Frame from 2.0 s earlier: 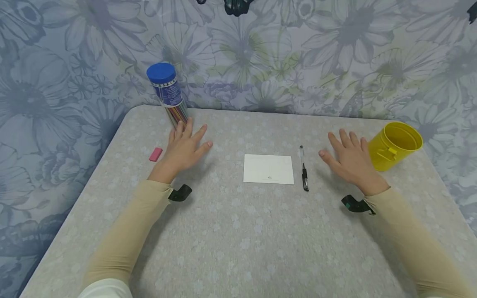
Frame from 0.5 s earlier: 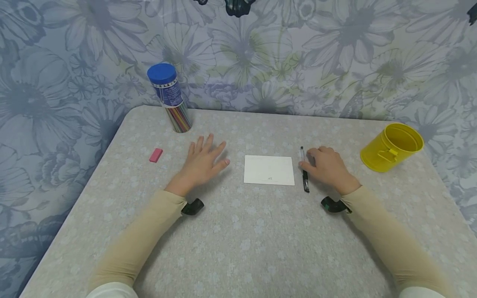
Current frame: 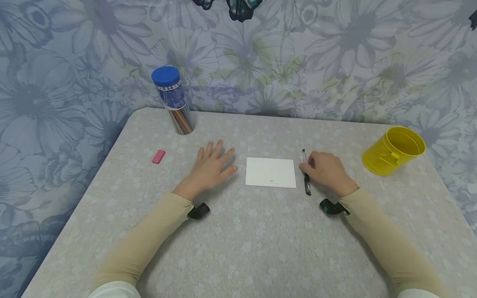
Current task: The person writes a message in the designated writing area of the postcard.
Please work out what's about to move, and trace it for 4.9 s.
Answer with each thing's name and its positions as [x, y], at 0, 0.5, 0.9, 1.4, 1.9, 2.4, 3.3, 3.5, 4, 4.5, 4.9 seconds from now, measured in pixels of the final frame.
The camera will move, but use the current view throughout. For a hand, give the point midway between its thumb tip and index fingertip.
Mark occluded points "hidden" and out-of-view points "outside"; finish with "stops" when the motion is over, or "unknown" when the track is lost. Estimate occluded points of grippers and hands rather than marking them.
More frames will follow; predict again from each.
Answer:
clear pen with black grip: [306, 171] [306, 170] [306, 169] [304, 163] [301, 154] [301, 153] [292, 148] [292, 148] [292, 148] [290, 150] [288, 151]
clear pen cap with black clip: [308, 188] [308, 188] [307, 187] [305, 183] [295, 176] [284, 172] [267, 158] [266, 157] [266, 155] [265, 152] [263, 149]
right hand: [299, 165] [302, 169] [303, 168] [301, 162] [293, 156] [290, 156] [278, 151] [278, 150] [278, 150] [276, 152] [274, 151]

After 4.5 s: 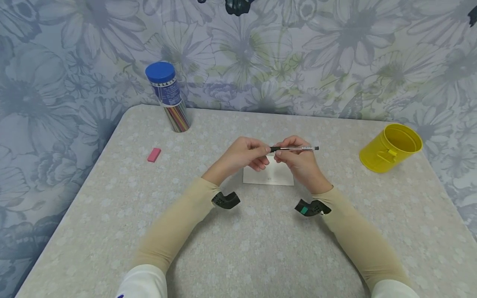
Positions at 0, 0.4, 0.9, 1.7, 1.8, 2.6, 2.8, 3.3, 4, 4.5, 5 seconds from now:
left hand: [265, 151] [265, 149] [266, 150] [265, 155] [264, 156] [265, 156] [266, 156] [268, 154] [266, 155] [261, 160] [258, 163]
right hand: [274, 150] [271, 149] [270, 151] [267, 155] [267, 156] [269, 156] [268, 155] [269, 154] [268, 151] [267, 152] [266, 155]

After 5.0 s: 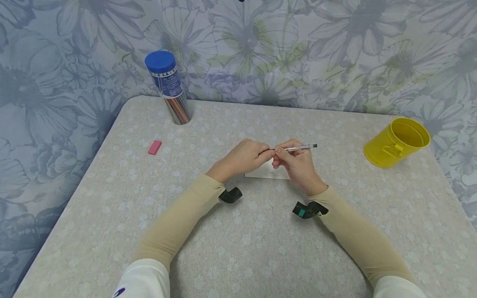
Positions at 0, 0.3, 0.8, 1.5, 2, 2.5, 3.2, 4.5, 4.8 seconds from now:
clear pen with black grip: [288, 149] [293, 146] [301, 140] [306, 138] [306, 137] [308, 136] [309, 136] [311, 134] [313, 132]
clear pen cap with black clip: [266, 150] [262, 149] [256, 144] [249, 139] [236, 141] stops
left hand: [261, 157] [258, 156] [254, 144] [248, 141] [234, 142] [231, 144] [230, 143] [230, 137] [233, 141]
right hand: [270, 149] [271, 149] [282, 140] [289, 136] [291, 135] [291, 134] [293, 134] [296, 131] [297, 129]

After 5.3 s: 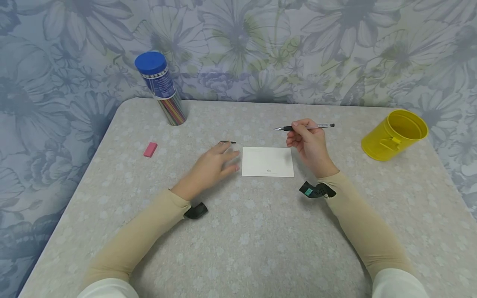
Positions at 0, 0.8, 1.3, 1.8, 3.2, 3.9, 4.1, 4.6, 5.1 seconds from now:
clear pen with black grip: [304, 127] [303, 129] [302, 129] [301, 129] [280, 131] [276, 133] [276, 132] [272, 134] [269, 139]
right hand: [288, 125] [287, 127] [287, 127] [286, 127] [261, 130] [256, 134] [256, 133] [254, 136] [249, 143]

